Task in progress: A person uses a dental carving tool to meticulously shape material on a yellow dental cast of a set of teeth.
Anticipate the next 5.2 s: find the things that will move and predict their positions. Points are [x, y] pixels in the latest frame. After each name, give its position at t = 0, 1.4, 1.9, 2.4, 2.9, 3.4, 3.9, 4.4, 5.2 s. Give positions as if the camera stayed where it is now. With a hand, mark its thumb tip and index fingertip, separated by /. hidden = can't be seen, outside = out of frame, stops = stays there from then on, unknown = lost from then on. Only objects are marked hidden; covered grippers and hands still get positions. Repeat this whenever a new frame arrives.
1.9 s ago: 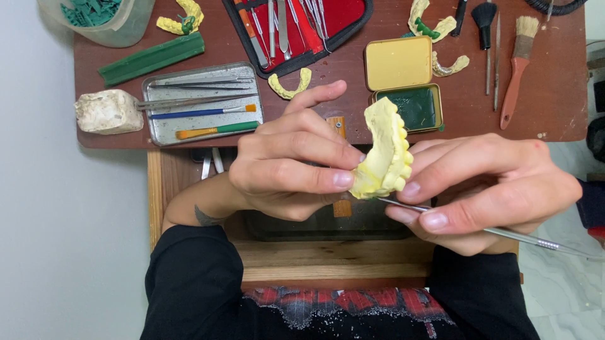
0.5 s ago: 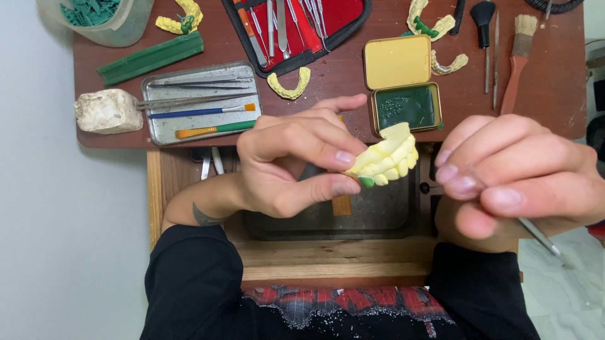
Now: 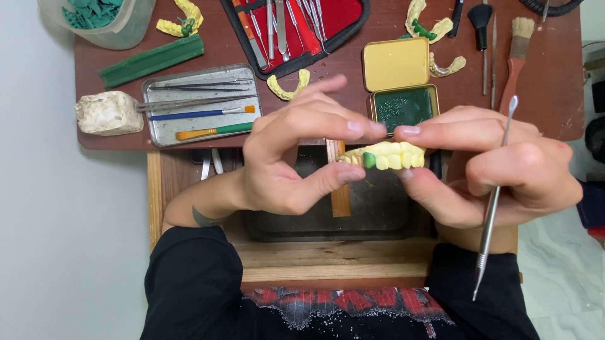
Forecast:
yellow dental cast with a green wax tooth: [386, 156] [380, 163] [359, 180] [359, 195] [353, 202] [356, 201] [354, 196] [354, 199] [362, 205]
metal dental carving tool: [493, 200] [501, 207] [494, 182] [496, 208] [484, 198] [487, 196] [482, 199] [492, 182] [490, 205]
left hand: [363, 169]/[356, 131] [367, 231]/[360, 162] [353, 188]/[343, 157] [346, 190]/[366, 153] [349, 192]/[360, 165] [361, 192]/[369, 164] [357, 182]/[363, 153] [353, 188]/[362, 152] [360, 198]/[358, 152]
right hand: [401, 172]/[471, 184] [385, 181]/[482, 191] [487, 176]/[455, 160] [415, 206]/[452, 191] [408, 207]/[438, 197] [397, 196]/[438, 195] [387, 194]/[435, 197] [418, 210]/[458, 186] [402, 192]/[452, 190]

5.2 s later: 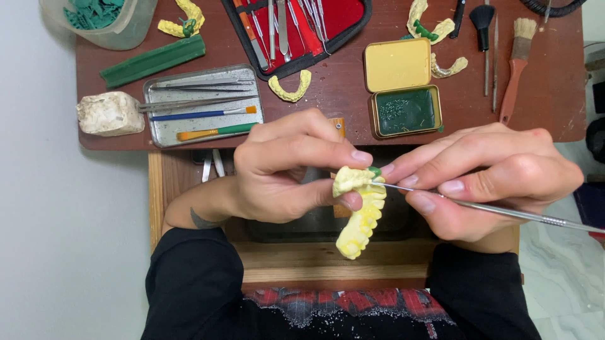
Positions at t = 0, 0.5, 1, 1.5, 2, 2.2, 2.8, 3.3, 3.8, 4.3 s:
yellow dental cast with a green wax tooth: [363, 208] [365, 206] [358, 203] [359, 201] [365, 194] [368, 201] [372, 211] stops
metal dental carving tool: [492, 209] [492, 209] [480, 218] [496, 209] [480, 206] [485, 216] [470, 219] stops
left hand: [361, 201]/[360, 155] [362, 190]/[366, 150] [358, 188]/[359, 149] [359, 187]/[362, 148] [369, 177]/[382, 166] [369, 177]/[384, 179] [370, 193]/[393, 192] [364, 199]/[393, 195] [364, 199]/[393, 195] [371, 197]/[394, 190]
right hand: [403, 195]/[453, 193] [406, 197]/[459, 196] [395, 195]/[453, 204] [415, 196]/[462, 191] [381, 190]/[448, 196] [381, 192]/[458, 213] [395, 197]/[449, 210] [392, 195]/[447, 215] stops

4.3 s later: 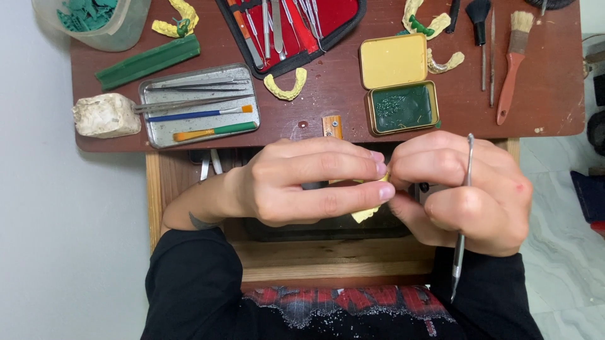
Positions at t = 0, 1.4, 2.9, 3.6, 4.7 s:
yellow dental cast with a green wax tooth: [366, 212] [368, 205] [368, 193] [332, 117] [345, 151]
metal dental carving tool: [463, 219] [463, 211] [520, 224] [438, 176] [465, 198]
left hand: [364, 195]/[387, 188] [363, 190]/[387, 180] [358, 195]/[373, 189] [328, 118]/[329, 68] [370, 174]/[354, 113]
right hand: [383, 190]/[444, 210] [390, 187]/[444, 202] [395, 223]/[485, 216] [378, 151]/[397, 144] [393, 190]/[414, 187]

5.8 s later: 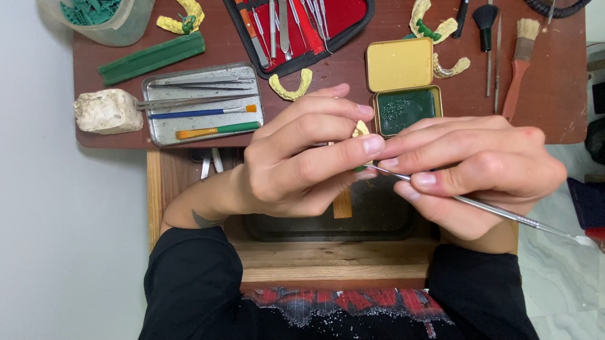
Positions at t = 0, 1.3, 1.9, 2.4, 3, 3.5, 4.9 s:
yellow dental cast with a green wax tooth: [360, 134] [373, 131] [367, 134] [375, 135] [363, 132] [361, 130] [365, 136]
metal dental carving tool: [480, 205] [496, 196] [498, 192] [498, 175] [493, 192] [486, 182] [491, 177]
left hand: [369, 167]/[373, 144] [380, 173]/[379, 148] [379, 168]/[377, 152] [379, 169]/[384, 154] [376, 169]/[373, 152] [375, 167]/[370, 149] [379, 170]/[374, 156]
right hand: [388, 186]/[418, 190] [401, 187]/[450, 182] [400, 184]/[447, 181] [401, 173]/[453, 175] [406, 185]/[447, 181] [399, 175]/[441, 174] [400, 179]/[444, 173]

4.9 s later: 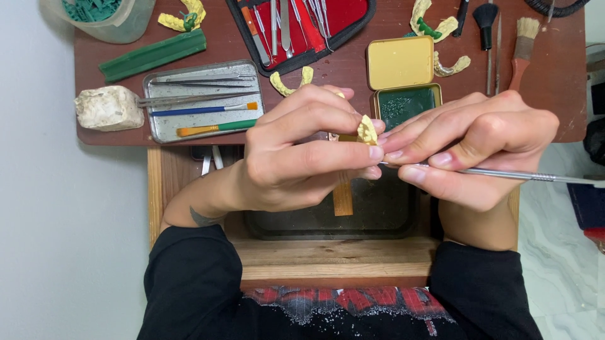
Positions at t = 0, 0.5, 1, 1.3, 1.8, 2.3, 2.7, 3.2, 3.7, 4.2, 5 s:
yellow dental cast with a green wax tooth: [367, 132] [361, 129] [353, 132] [352, 133] [355, 141] [359, 142] [363, 144] [363, 148] [364, 152] [362, 153] [362, 169]
metal dental carving tool: [492, 173] [486, 172] [474, 184] [472, 180] [482, 174] [487, 168] [489, 174] [490, 184] [490, 187] [490, 192] [491, 200]
left hand: [380, 166]/[376, 152] [378, 171]/[372, 146] [374, 174]/[364, 152] [374, 174]/[363, 155] [377, 180]/[365, 162] [379, 183]/[369, 166] [381, 183]/[372, 170] [378, 187]/[370, 171] [368, 176]/[375, 177] [364, 179]/[371, 180] [365, 188]/[374, 196]
right hand: [401, 176]/[445, 170] [407, 175]/[449, 168] [402, 177]/[442, 173] [398, 176]/[439, 173] [406, 179]/[445, 169] [405, 182]/[445, 167] [407, 187]/[447, 171] [404, 194]/[447, 180] [401, 195]/[446, 184] [402, 201]/[442, 187] [404, 205]/[452, 194]

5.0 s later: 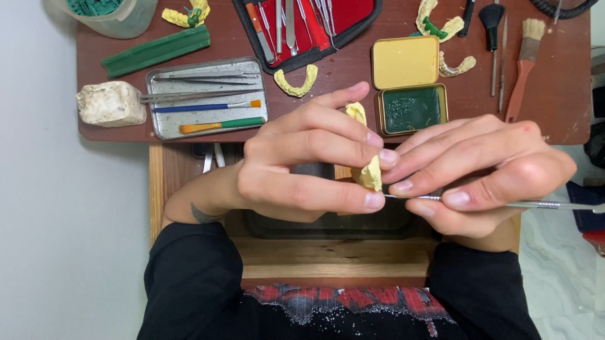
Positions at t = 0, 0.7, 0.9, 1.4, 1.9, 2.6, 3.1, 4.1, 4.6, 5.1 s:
yellow dental cast with a green wax tooth: [368, 170] [368, 171] [366, 166] [356, 145] [377, 155] [377, 180] [377, 181] [377, 182] [376, 184] [373, 195]
metal dental carving tool: [496, 203] [498, 203] [494, 200] [474, 194] [477, 175] [465, 201] [465, 205] [466, 207] [465, 209] [471, 216]
left hand: [370, 189]/[379, 197] [371, 194]/[376, 199] [383, 190]/[353, 179] [365, 162]/[377, 151] [368, 179]/[384, 168] [379, 190]/[379, 201] [379, 191]/[377, 203] [378, 191]/[378, 204] [379, 190]/[378, 206] [380, 200]/[372, 217]
right hand: [409, 206]/[457, 196] [419, 211]/[467, 197] [434, 201]/[485, 187] [366, 174]/[449, 178] [369, 178]/[455, 160] [367, 208]/[450, 190] [366, 207]/[449, 191] [366, 207]/[446, 193] [366, 208]/[445, 194] [370, 214]/[450, 201]

